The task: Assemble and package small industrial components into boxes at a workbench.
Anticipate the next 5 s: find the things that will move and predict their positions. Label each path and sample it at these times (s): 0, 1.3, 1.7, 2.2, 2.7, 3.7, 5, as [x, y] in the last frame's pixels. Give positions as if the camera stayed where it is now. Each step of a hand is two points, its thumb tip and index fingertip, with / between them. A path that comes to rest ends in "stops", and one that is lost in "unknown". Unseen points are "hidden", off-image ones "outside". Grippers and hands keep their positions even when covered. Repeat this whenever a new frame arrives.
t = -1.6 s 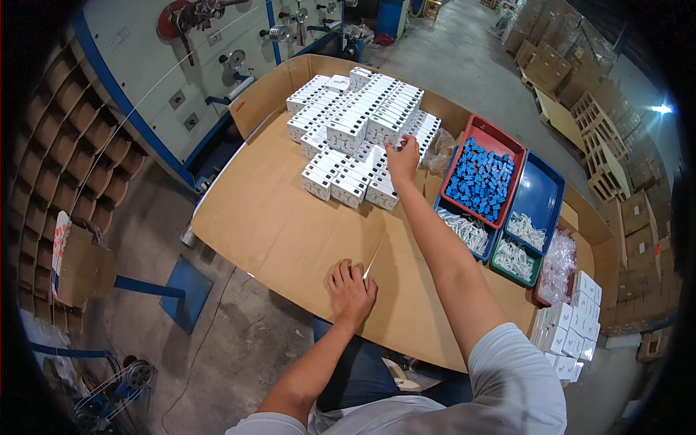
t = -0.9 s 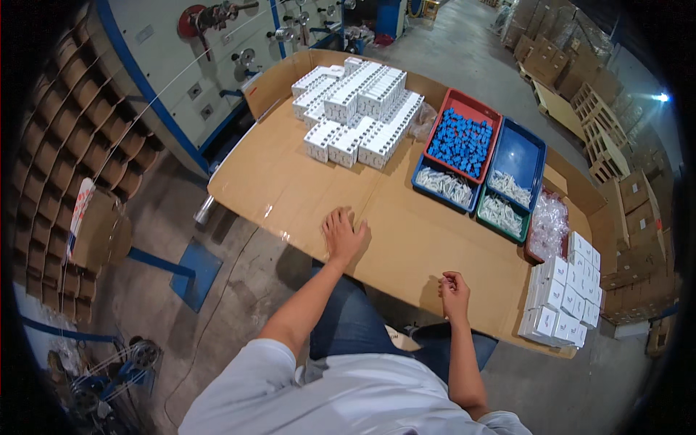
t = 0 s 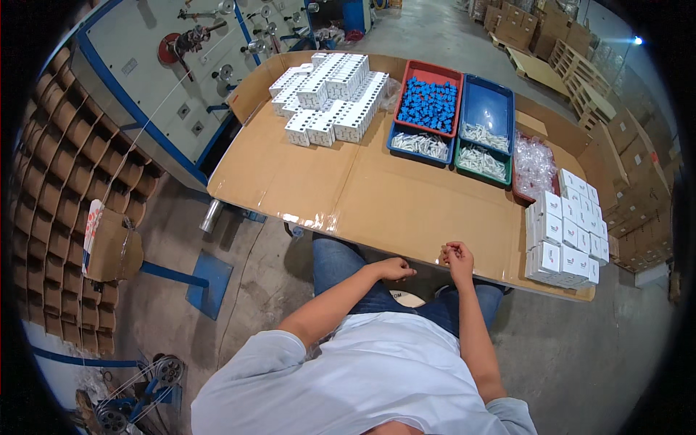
left hand: [417, 273]/[405, 280] [406, 273]/[404, 281] [402, 284]/[398, 287] [418, 303]/[417, 305] [407, 313]/[403, 317] [392, 321]/[388, 321] [395, 322]/[394, 326]
right hand: [449, 247]/[447, 245] [446, 247]/[444, 245] [463, 250]/[461, 247] [525, 267]/[525, 269] [540, 273]/[529, 289] [541, 280]/[532, 292] [454, 369]/[452, 373]

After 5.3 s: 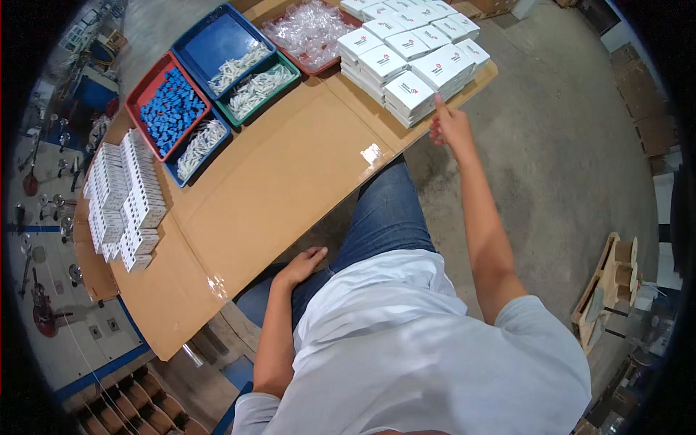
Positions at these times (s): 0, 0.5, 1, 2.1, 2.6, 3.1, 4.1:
small white cardboard box: [409, 90] [409, 90] [410, 91] [394, 83] [372, 102] [319, 138] [271, 205]
left hand: [325, 252]/[327, 253] [306, 258]/[303, 252] [306, 265]/[303, 258] [309, 242]/[316, 236] [314, 210]/[317, 199] [322, 167]/[296, 134] [265, 191]/[287, 179]
right hand: [435, 99]/[433, 123] [411, 90]/[415, 111] [422, 94]/[420, 112] [397, 95]/[391, 89] [380, 107]/[370, 93] [336, 137]/[317, 121] [286, 237]/[264, 175]

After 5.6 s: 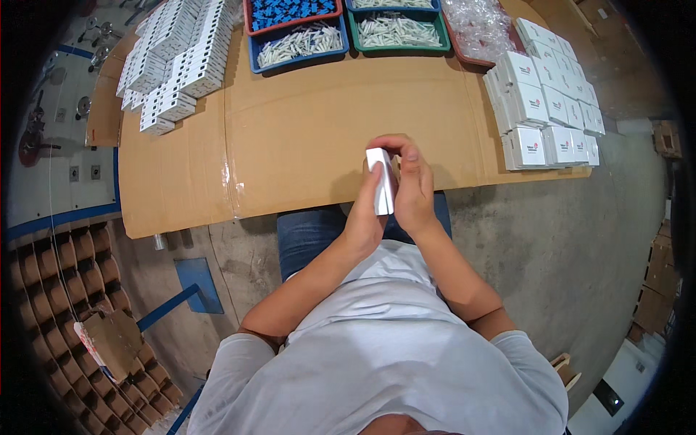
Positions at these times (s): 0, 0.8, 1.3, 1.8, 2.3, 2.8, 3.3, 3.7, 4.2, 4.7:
small white cardboard box: [381, 182] [379, 179] [358, 167] [358, 156] [362, 159] [365, 166] [367, 168] [363, 162] [374, 173] [351, 160]
left hand: [358, 159]/[391, 154] [348, 150]/[370, 138] [343, 143]/[356, 136] [342, 145]/[365, 145] [360, 157]/[366, 141] [361, 164]/[373, 150] [362, 166]/[375, 154] [356, 160]/[371, 150] [368, 165]/[341, 131] [342, 147]/[356, 143]
right hand: [410, 150]/[374, 149] [400, 145]/[388, 136] [362, 192]/[363, 137] [362, 189]/[358, 137] [368, 187]/[358, 142] [375, 190]/[361, 152] [378, 189]/[362, 155] [379, 184]/[360, 147] [414, 159]/[360, 124] [350, 204]/[352, 130]

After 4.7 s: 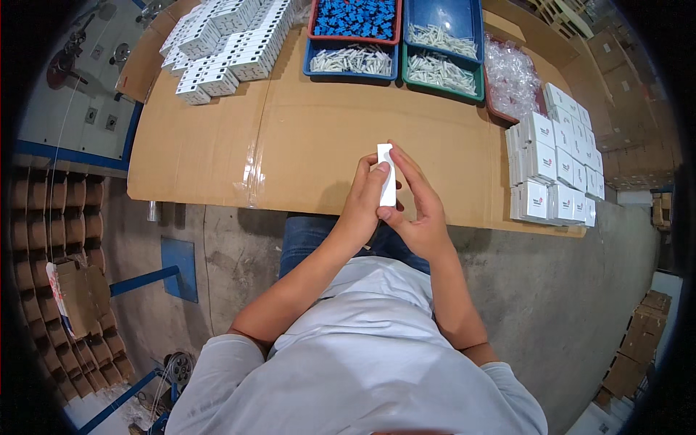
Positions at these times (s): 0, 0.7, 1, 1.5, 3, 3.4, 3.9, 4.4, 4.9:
small white cardboard box: [387, 175] [394, 173] [394, 172] [398, 175] [403, 184] [406, 187] [400, 184] [383, 178] [400, 191]
left hand: [381, 162]/[389, 163] [391, 166]/[401, 162] [389, 166]/[399, 160] [395, 172]/[400, 165] [399, 186]/[409, 167] [397, 188]/[406, 167] [394, 189]/[401, 173] [383, 186]/[382, 154] [410, 215]/[388, 153]
right hand: [383, 212]/[396, 149] [387, 206]/[399, 154] [389, 209]/[400, 156] [390, 212]/[403, 158] [401, 218]/[405, 168] [404, 221]/[404, 172] [404, 213]/[398, 171] [425, 190]/[408, 147] [409, 182]/[404, 153]

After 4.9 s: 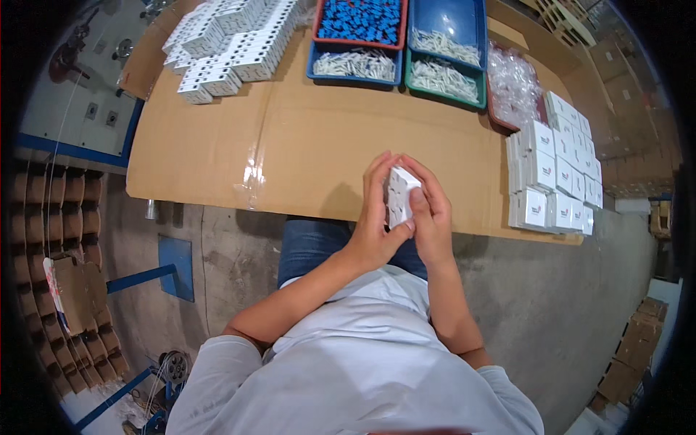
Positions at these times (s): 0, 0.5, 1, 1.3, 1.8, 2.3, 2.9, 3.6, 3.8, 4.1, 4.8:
small white cardboard box: [401, 197] [390, 193] [388, 190] [391, 186] [395, 187] [391, 185] [402, 195] [396, 199] [386, 196] [388, 186] [388, 186]
left hand: [411, 221]/[390, 158] [384, 174]/[402, 185] [383, 177]/[403, 185] [384, 178]/[405, 186] [393, 182]/[409, 185] [389, 181]/[405, 184] [406, 192]/[388, 165] [395, 186]/[388, 162] [383, 175]/[395, 168] [378, 174]/[399, 181] [385, 181]/[397, 179]
right hand: [411, 188]/[406, 159] [378, 210]/[389, 168] [381, 206]/[387, 168] [385, 204]/[390, 167] [396, 206]/[394, 173] [395, 205]/[391, 173] [450, 194]/[395, 159] [437, 206]/[393, 151] [412, 215]/[396, 154] [375, 221]/[387, 167] [380, 218]/[389, 170]

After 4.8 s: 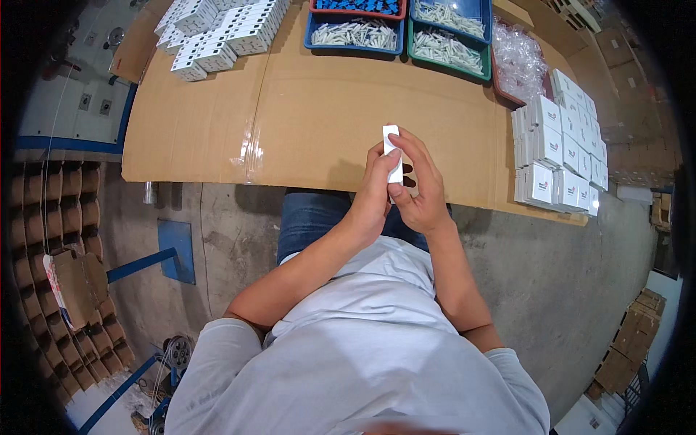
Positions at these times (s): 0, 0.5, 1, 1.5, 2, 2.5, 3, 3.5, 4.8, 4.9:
small white cardboard box: [393, 154] [399, 158] [395, 161] [399, 161] [399, 160] [400, 158] [382, 153] [388, 155] [366, 146] [368, 147]
left hand: [389, 150]/[402, 148] [391, 156]/[411, 160] [388, 156]/[398, 140] [371, 146]/[374, 119] [389, 150]/[410, 157] [388, 148]/[407, 149] [382, 141]/[386, 141] [401, 165]/[382, 132] [346, 131]/[367, 138] [344, 132]/[370, 141]
right hand: [385, 188]/[393, 137] [398, 184]/[399, 144] [423, 177]/[407, 126] [400, 166]/[402, 131] [390, 175]/[394, 142] [402, 177]/[395, 137] [403, 171]/[401, 139] [401, 172]/[400, 146] [408, 156]/[397, 145] [405, 158]/[397, 146]

